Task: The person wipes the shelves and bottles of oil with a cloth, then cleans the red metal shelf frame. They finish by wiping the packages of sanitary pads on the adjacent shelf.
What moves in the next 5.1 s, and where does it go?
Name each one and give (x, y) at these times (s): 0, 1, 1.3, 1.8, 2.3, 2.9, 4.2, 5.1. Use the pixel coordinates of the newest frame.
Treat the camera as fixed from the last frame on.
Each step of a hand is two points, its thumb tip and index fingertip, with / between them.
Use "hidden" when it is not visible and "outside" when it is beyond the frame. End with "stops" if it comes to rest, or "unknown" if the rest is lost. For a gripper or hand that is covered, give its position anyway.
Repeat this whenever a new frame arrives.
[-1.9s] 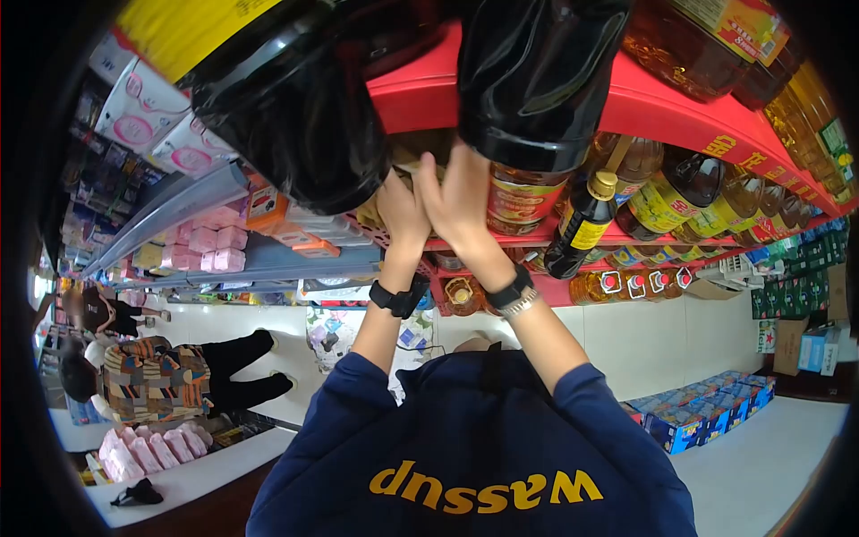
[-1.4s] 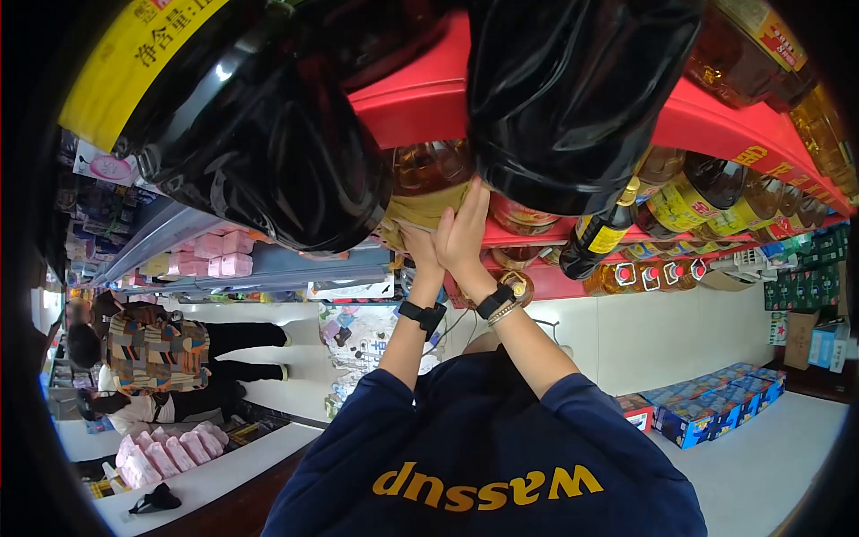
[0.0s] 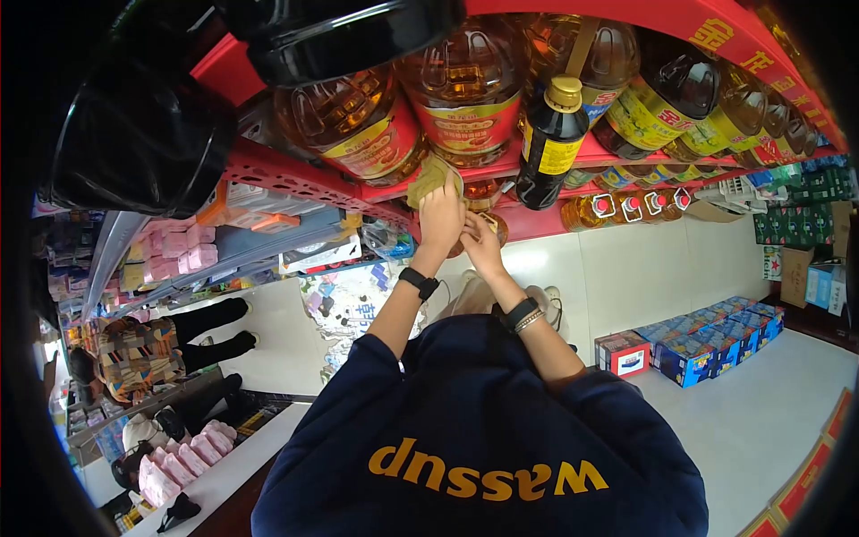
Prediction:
olive-yellow cloth: (434, 180) (471, 275) (497, 284) (570, 280) (608, 286) (620, 281) hidden (598, 192)
left hand: (459, 199)/(449, 171) (452, 256)/(455, 267) (475, 266)/(477, 275) (551, 284)/(542, 282) (611, 274)/(602, 271) (554, 198)/(506, 200) (554, 199)/(505, 182) (543, 286)/(529, 276)
right hand: (459, 234)/(462, 210) (489, 261)/(487, 265) (501, 259)/(492, 266) (586, 268)/(580, 260) (614, 277)/(603, 271) (627, 275)/(618, 269) (546, 173)/(537, 151) (603, 187)/(607, 148)

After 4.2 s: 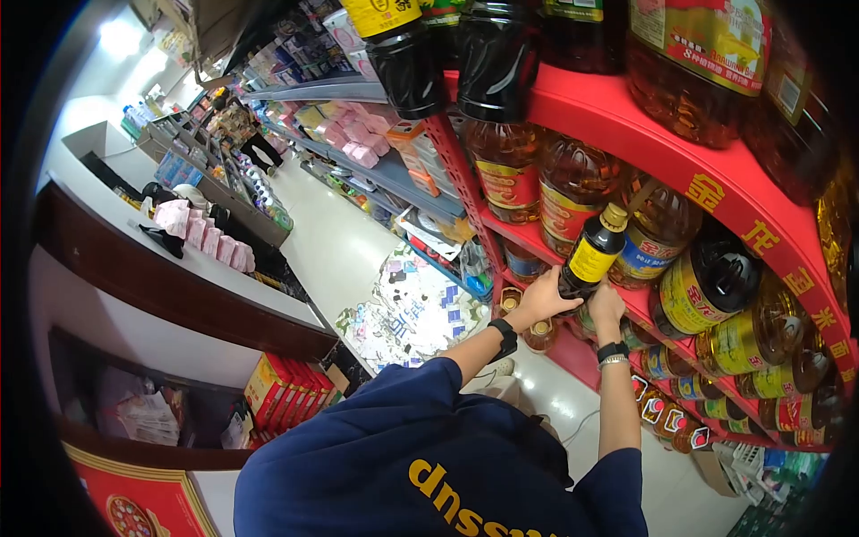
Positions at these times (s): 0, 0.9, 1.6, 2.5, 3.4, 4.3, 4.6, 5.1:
olive-yellow cloth: hidden (621, 338) (540, 405) (387, 245) (390, 185) (404, 173) (388, 171) (395, 173)
left hand: (578, 301)/(559, 268) (526, 359)/(526, 348) (445, 335)/(445, 328) (368, 233)/(370, 230) (387, 177)/(391, 167) (369, 188)/(376, 175) (368, 187)/(374, 183) (366, 191)/(372, 189)
right hand: (594, 292)/(601, 274) (628, 338)/(650, 310) (538, 392)/(554, 384) (404, 253)/(413, 244) (387, 194)/(393, 191) (393, 167)/(404, 162) (375, 171)/(381, 166) (387, 174)/(395, 169)

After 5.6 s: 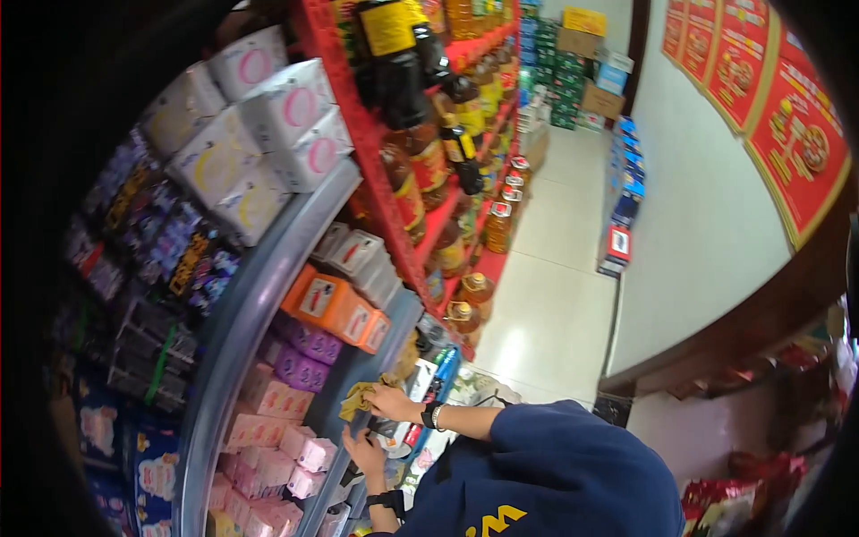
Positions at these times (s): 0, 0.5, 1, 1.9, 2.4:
olive-yellow cloth: (362, 397) (383, 422) (432, 424) (498, 319) (556, 266)
left hand: (372, 439)/(367, 432) (405, 442)/(389, 432) (419, 450)/(410, 442) (477, 362)/(473, 356) (549, 273)/(545, 267)
right hand: (372, 409)/(367, 398) (384, 435)/(380, 412) (411, 446)/(408, 430) (498, 332)/(494, 319) (563, 270)/(567, 266)

